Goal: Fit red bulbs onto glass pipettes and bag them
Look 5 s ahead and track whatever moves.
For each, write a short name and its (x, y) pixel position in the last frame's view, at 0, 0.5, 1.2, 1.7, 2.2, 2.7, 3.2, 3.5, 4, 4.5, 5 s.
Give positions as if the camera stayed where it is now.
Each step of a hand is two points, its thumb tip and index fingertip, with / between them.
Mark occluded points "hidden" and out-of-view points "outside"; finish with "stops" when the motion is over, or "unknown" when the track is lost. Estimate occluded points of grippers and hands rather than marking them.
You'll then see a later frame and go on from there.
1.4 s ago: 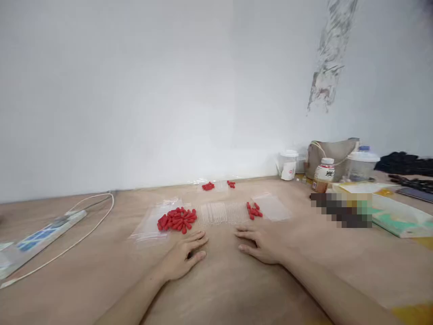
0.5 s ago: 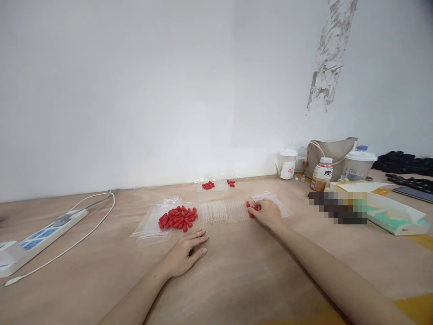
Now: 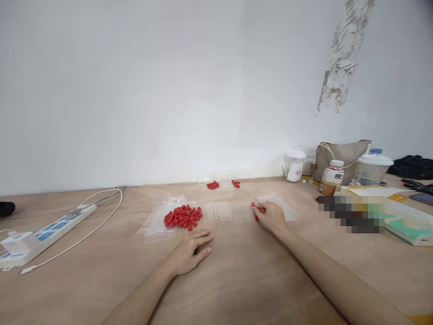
red rubber bulb: (261, 209) (237, 228) (238, 227) (238, 226) (237, 218) (233, 226) (234, 227) (234, 228) (234, 231) (237, 229) (236, 233)
glass pipette tube: hidden hidden (217, 206) (218, 201) (218, 221) (221, 227) (223, 228) (224, 229) (224, 232) stops
left hand: (209, 249)/(215, 235) (208, 215)/(206, 215) (216, 208)/(213, 206) (215, 206)/(214, 205) (212, 227)/(220, 223) (216, 231)/(224, 227) (215, 233)/(226, 228) (215, 234)/(227, 228) (216, 235)/(228, 230) (218, 235)/(221, 231) (217, 236)/(219, 238)
right hand: (255, 207)/(256, 211) (239, 229)/(238, 230) (236, 231)/(235, 229) (240, 227)/(236, 228) (238, 221)/(234, 220) (234, 230)/(228, 228) (232, 230)/(226, 231) (232, 231)/(226, 232) (231, 235)/(226, 234) (233, 234)/(231, 233) (231, 237)/(231, 239)

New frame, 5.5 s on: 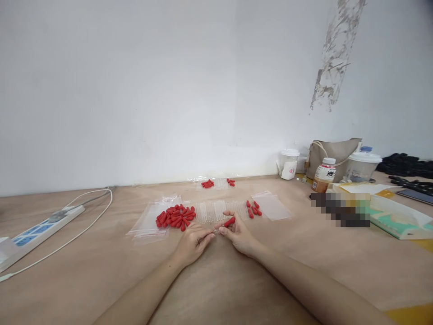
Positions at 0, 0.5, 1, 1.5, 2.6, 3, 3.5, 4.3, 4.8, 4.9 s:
red rubber bulb: (229, 221) (258, 197) (253, 201) stops
glass pipette tube: (218, 229) (267, 206) hidden hidden (262, 211) stops
red rubber bulb: hidden hidden hidden (256, 210) (226, 232) (226, 232) (230, 230) (229, 231) (230, 235) (231, 236)
glass pipette tube: hidden hidden hidden hidden hidden (216, 210) (216, 209) (216, 232) (218, 236) (218, 237)
left hand: (213, 236)/(217, 235) (214, 239)/(219, 239) (214, 240)/(218, 241) (202, 215)/(200, 216) (205, 204)/(202, 203) (219, 208)/(210, 210) (216, 206)/(212, 207) (210, 235)/(215, 234) (209, 238)/(217, 236) (209, 238)/(217, 237)
right hand: (219, 229)/(224, 217) (260, 198)/(255, 193) (255, 203)/(260, 204) (255, 200)/(259, 209) (227, 234)/(224, 233) (228, 233)/(225, 234) (232, 230)/(229, 231) (229, 234)/(223, 232) (227, 239)/(225, 239) (227, 239)/(225, 239)

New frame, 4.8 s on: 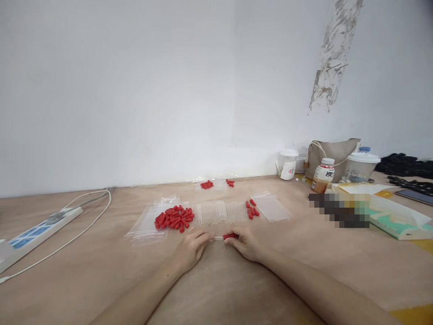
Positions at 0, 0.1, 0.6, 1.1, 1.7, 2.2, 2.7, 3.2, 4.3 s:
red rubber bulb: (229, 237) (230, 237) (230, 238) (228, 239) (240, 199) (254, 203) stops
glass pipette tube: (217, 237) (217, 238) (218, 240) (217, 240) (234, 220) (263, 213) hidden hidden (263, 214)
red rubber bulb: hidden hidden hidden hidden hidden hidden (257, 213) (257, 213) (222, 236)
left hand: (208, 239)/(216, 237) (208, 239)/(216, 238) (210, 243)/(218, 241) (212, 243)/(218, 242) (213, 235)/(215, 229) (207, 233)/(209, 236) (208, 236)/(202, 242) (207, 236)/(206, 238) (200, 208)/(194, 209)
right hand: (226, 240)/(224, 240) (226, 240)/(224, 241) (225, 243)/(225, 243) (224, 244)/(223, 245) (236, 205)/(234, 205) (257, 203)/(261, 211) (256, 209)/(262, 210) (260, 214)/(261, 213) (223, 239)/(222, 239)

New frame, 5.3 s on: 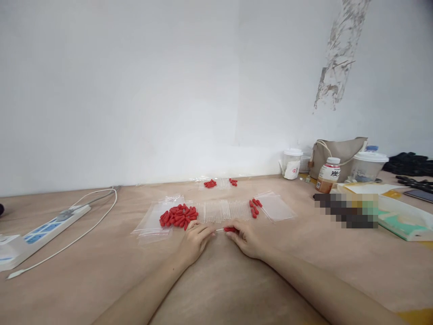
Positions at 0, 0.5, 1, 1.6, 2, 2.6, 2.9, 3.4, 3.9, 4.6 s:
red rubber bulb: (229, 229) (231, 232) (230, 234) (234, 234) (237, 232) (239, 240) (237, 239) (236, 230) stops
glass pipette tube: (217, 230) (219, 234) (220, 235) (222, 235) (222, 234) (222, 241) (222, 240) (223, 234) stops
left hand: (214, 233)/(218, 231) (215, 237)/(220, 235) (214, 238)/(219, 236) (217, 239)/(221, 238) (215, 237)/(218, 237) (217, 242)/(217, 247) (217, 242)/(217, 248) (218, 237)/(221, 238) (217, 239)/(218, 245) (217, 239)/(217, 246)
right hand: (229, 233)/(224, 231) (229, 234)/(225, 235) (229, 236)/(225, 237) (228, 239)/(228, 239) (232, 236)/(229, 234) (231, 244)/(225, 241) (230, 243)/(224, 241) (232, 236)/(228, 229) (233, 239)/(233, 239) (229, 238)/(228, 236)

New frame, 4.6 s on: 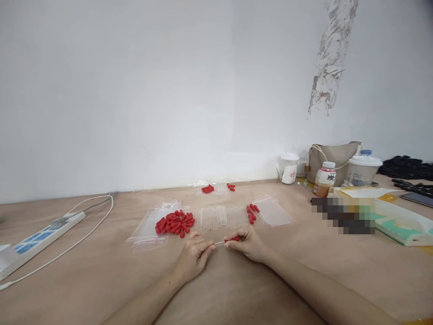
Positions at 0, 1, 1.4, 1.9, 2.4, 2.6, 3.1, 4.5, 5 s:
red rubber bulb: (231, 240) (256, 200) (256, 206) stops
glass pipette tube: (218, 244) (265, 213) hidden hidden hidden hidden hidden hidden hidden
red rubber bulb: hidden hidden hidden (253, 217) (254, 216) (245, 215) (230, 240) stops
glass pipette tube: hidden hidden hidden hidden (203, 217) (204, 217) (212, 223) (217, 241) (217, 241)
left hand: (213, 247)/(214, 254) (208, 242)/(211, 243) (207, 241)/(207, 247) (199, 231)/(198, 234) (203, 213)/(196, 213) (203, 213)/(196, 213) (207, 223)/(208, 226) (211, 244)/(217, 244) (211, 243)/(216, 245)
right hand: (226, 246)/(224, 243) (256, 204)/(257, 204) (257, 205)/(263, 210) (251, 213)/(257, 218) (254, 210)/(258, 217) (245, 212)/(250, 222) (230, 240)/(228, 237) (226, 243)/(221, 243) (228, 244)/(222, 243)

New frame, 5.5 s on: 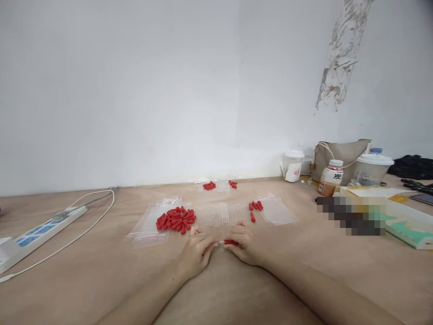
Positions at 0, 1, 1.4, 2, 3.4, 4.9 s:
red rubber bulb: (231, 243) (235, 233) (233, 226) (261, 201) hidden (264, 204)
glass pipette tube: (220, 243) (221, 238) (219, 235) (269, 212) hidden hidden
red rubber bulb: hidden hidden hidden hidden (254, 203) (237, 238)
left hand: (215, 243)/(220, 245) (215, 241)/(215, 245) (215, 239)/(217, 245) (215, 240)/(218, 245) (214, 239)/(210, 247) (218, 218)/(218, 221)
right hand: (227, 246)/(225, 247) (232, 237)/(229, 237) (228, 231)/(228, 224) (261, 203)/(261, 194) (251, 205)/(253, 211) (242, 240)/(233, 239)

